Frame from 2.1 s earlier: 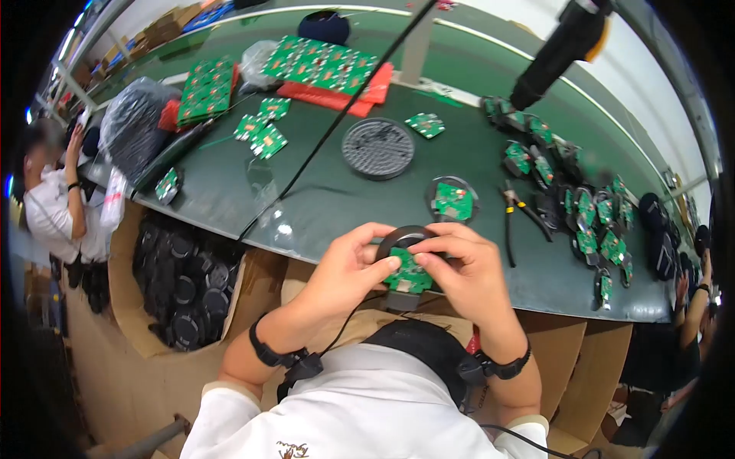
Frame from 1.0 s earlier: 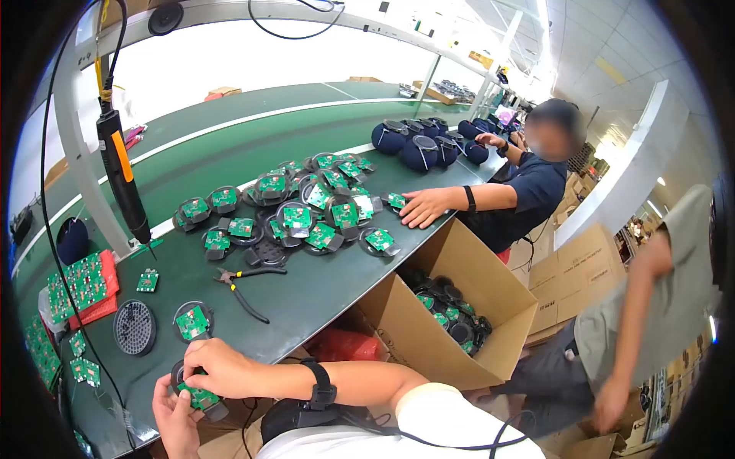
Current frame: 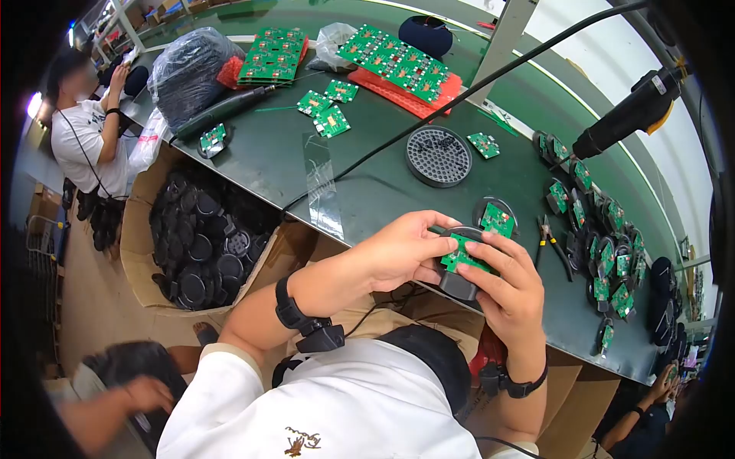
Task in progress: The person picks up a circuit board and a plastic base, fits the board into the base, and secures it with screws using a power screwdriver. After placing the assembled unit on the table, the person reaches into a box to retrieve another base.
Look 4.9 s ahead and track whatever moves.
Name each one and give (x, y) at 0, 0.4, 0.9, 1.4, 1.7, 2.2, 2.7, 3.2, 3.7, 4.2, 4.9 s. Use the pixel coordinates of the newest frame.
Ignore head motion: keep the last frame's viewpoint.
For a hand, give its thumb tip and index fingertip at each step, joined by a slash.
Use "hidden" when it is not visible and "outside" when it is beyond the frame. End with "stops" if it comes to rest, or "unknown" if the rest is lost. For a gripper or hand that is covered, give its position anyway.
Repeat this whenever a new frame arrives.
round black base with green circuit board: (464, 262) (474, 262) (474, 273) (465, 266) (440, 247) (436, 254) (439, 254) (424, 235) (420, 243) (423, 245) (417, 242)
left hand: (455, 239)/(460, 231) (458, 272)/(470, 231) (440, 264)/(468, 252) (444, 271)/(434, 252) (431, 263)/(418, 248) (423, 259)/(416, 239) (419, 254)/(427, 236) (402, 241)/(414, 230) (398, 241)/(403, 224) (398, 253)/(409, 239) (389, 256)/(403, 241)
right hand: (478, 286)/(464, 265) (472, 279)/(483, 253) (470, 283)/(481, 260) (460, 269)/(460, 243) (448, 253)/(452, 233) (429, 254)/(441, 238) (439, 265)/(454, 252) (435, 260)/(438, 243) (428, 254)/(437, 237) (441, 262)/(442, 254) (425, 258)/(428, 254)

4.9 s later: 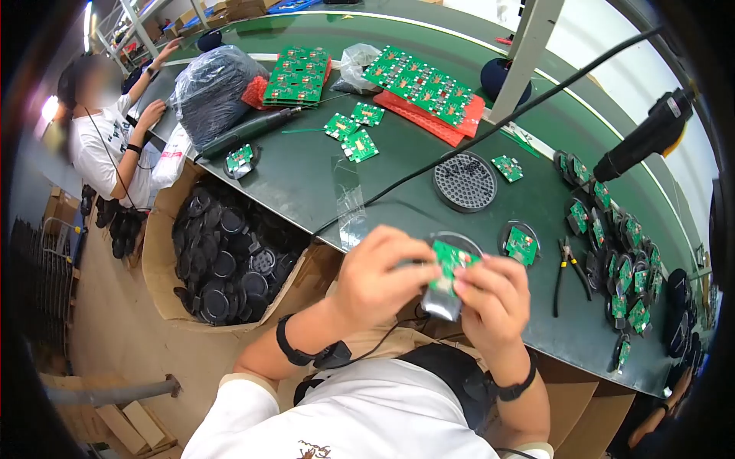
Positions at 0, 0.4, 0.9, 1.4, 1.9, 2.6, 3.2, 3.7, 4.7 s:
round black base with green circuit board: (449, 271) (442, 254) stops
round black base with green circuit board: (520, 244) (520, 244) (520, 244) (529, 248) (519, 273) (519, 273) (519, 273) (519, 273) (514, 266)
black and orange power screwdriver: (645, 135) (645, 135) (645, 135) (654, 151) (657, 159) (665, 194) (628, 219) (632, 230) (613, 220)
left hand: (421, 283)/(437, 271) (420, 275)/(432, 257) (451, 294)/(449, 253) (514, 277)/(516, 271) (481, 214)/(484, 205) (487, 180)/(484, 173) (504, 260)/(511, 254) (513, 266)/(525, 255) (499, 307)/(513, 275)
right hand: (455, 286)/(460, 283) (454, 271)/(456, 264) (592, 210)/(612, 201) (630, 157)/(635, 138) (664, 156)/(650, 125) (670, 199)/(640, 163) (616, 199)/(611, 185) (615, 209)/(617, 197) (589, 201)/(591, 188)

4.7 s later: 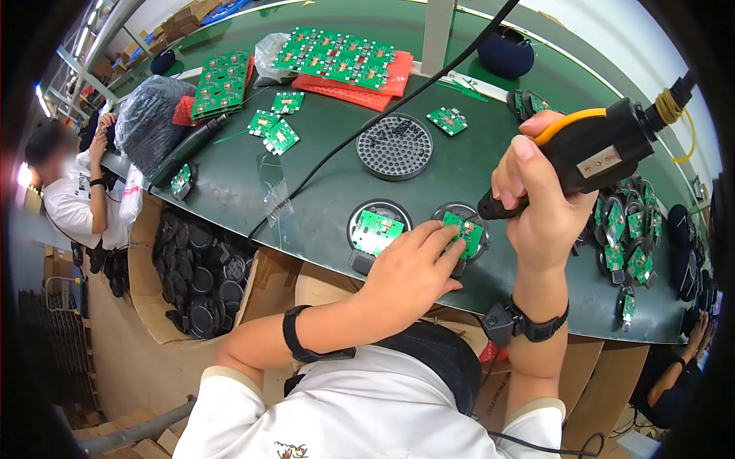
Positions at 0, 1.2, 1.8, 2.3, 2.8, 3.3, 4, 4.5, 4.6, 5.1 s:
round black base with green circuit board: (461, 234) (458, 232) (459, 232) (458, 232) (460, 234) (464, 234) (476, 241) (467, 259) (469, 261) (586, 296)
black and orange power screwdriver: (571, 158) (530, 147) (524, 140) (513, 130) (515, 140) (633, 101) outside stops
left hand: (452, 284)/(460, 245) (452, 280)/(459, 244) (454, 280)/(460, 243) (452, 279)/(459, 243) (451, 281)/(458, 244) (448, 265)/(455, 235) (468, 257)/(474, 226) (446, 266)/(464, 235) (448, 268)/(465, 238) (392, 269)/(406, 221)
right hand: (521, 137)/(524, 118) (488, 135)/(495, 119) (480, 137)/(487, 118) (470, 141)/(476, 123) (465, 149)/(471, 131) (574, 89)/(573, 58) (478, 252)/(482, 217) (468, 260)/(470, 226) (469, 261)/(470, 228) (571, 298)/(589, 279)

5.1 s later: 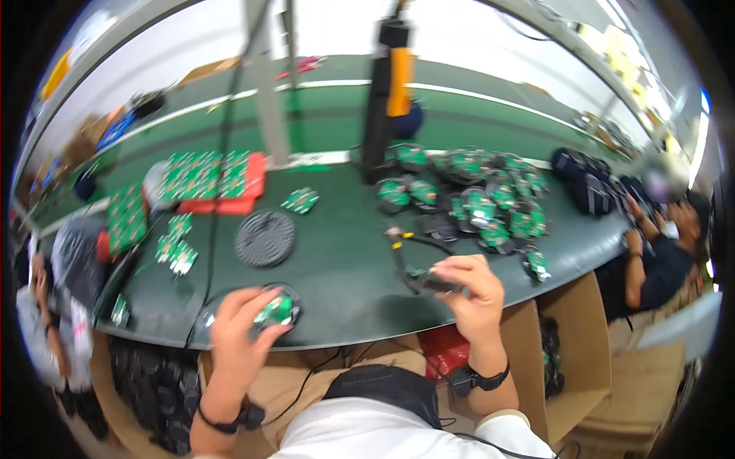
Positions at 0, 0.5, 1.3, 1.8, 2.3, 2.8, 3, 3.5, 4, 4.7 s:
round black base with green circuit board: (276, 311) (273, 311) (283, 305) (292, 300) stops
round black base with green circuit board: (442, 282) (573, 237) (567, 230) (567, 230) (567, 230) (567, 230) (567, 230) (567, 230) hidden hidden
black and orange power screwdriver: (387, 100) (387, 100) (387, 100) (387, 100) (387, 100) (387, 100) (387, 100) (375, 105) (339, 138) (273, 217)
left hand: (284, 329)/(274, 291) (280, 353)/(263, 308) (286, 341)/(268, 304) (300, 334)/(277, 300) (298, 337)/(280, 303) (263, 272)/(259, 257) (262, 274)/(260, 267) (287, 250)/(283, 246) (266, 276)/(260, 273) (278, 297)/(277, 284)
right hand: (441, 289)/(441, 269) (574, 245)/(580, 236) (342, 315)/(333, 302) (301, 305)/(286, 290) (301, 305)/(288, 290) (301, 286)/(300, 278) (385, 184)/(402, 171) (335, 109)/(333, 74) (301, 152)/(277, 126) (236, 225)/(235, 212)

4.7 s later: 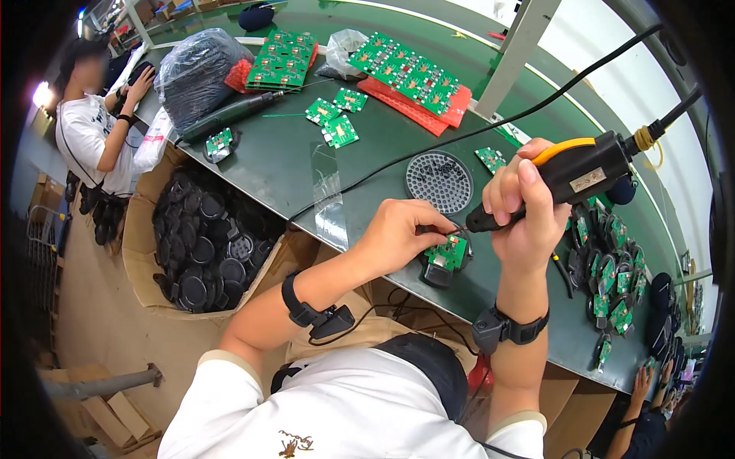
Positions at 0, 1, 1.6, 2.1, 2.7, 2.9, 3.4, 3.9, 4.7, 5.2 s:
round black base with green circuit board: (443, 252) (446, 247) (444, 246) (445, 246) (457, 238) (478, 246) (515, 293) (616, 327) (644, 348) (644, 348)
black and orange power screwdriver: (554, 181) (533, 176) (521, 166) (514, 165) (630, 138) stops
round black base with green circuit board: (603, 352) (603, 352) (603, 352) (603, 352) (603, 352) (603, 352) (603, 352) (603, 352) (604, 352) (631, 355)
left hand: (443, 239)/(450, 227) (440, 288)/(442, 250) (440, 287)/(441, 252) (439, 287)/(442, 252) (446, 243)/(456, 225) (466, 249)/(470, 230) (497, 301)/(515, 275) (465, 280)/(479, 266) (443, 259)/(454, 256) (443, 259)/(454, 257)
right hand: (524, 160)/(520, 145) (488, 159)/(492, 143) (471, 162)/(478, 146) (460, 171)/(469, 155) (612, 137)/(615, 113) (564, 214)/(572, 195) (513, 298)/(527, 282) (605, 343)/(612, 347) (601, 357)/(614, 357) (625, 357)/(629, 363)

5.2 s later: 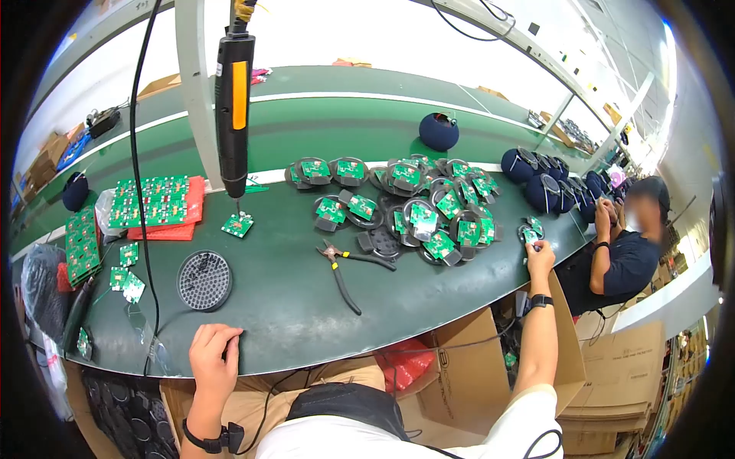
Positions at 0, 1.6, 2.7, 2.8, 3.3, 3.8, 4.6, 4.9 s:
round black base with green circuit board: (531, 238) (529, 219) (523, 230) stops
left hand: (234, 339)/(236, 333) (237, 337)/(237, 331) (212, 360)/(209, 353) (182, 363)/(179, 358) (156, 400)/(141, 391) (135, 366)/(126, 364) (201, 315)/(193, 300) (207, 329)/(195, 309)
right hand: (527, 244)/(536, 244) (521, 230)/(529, 217) (409, 281)/(411, 278) (410, 281)/(412, 279) (393, 285)/(402, 283) (412, 280)/(414, 281) (257, 299)/(254, 288) (263, 298)/(274, 287)

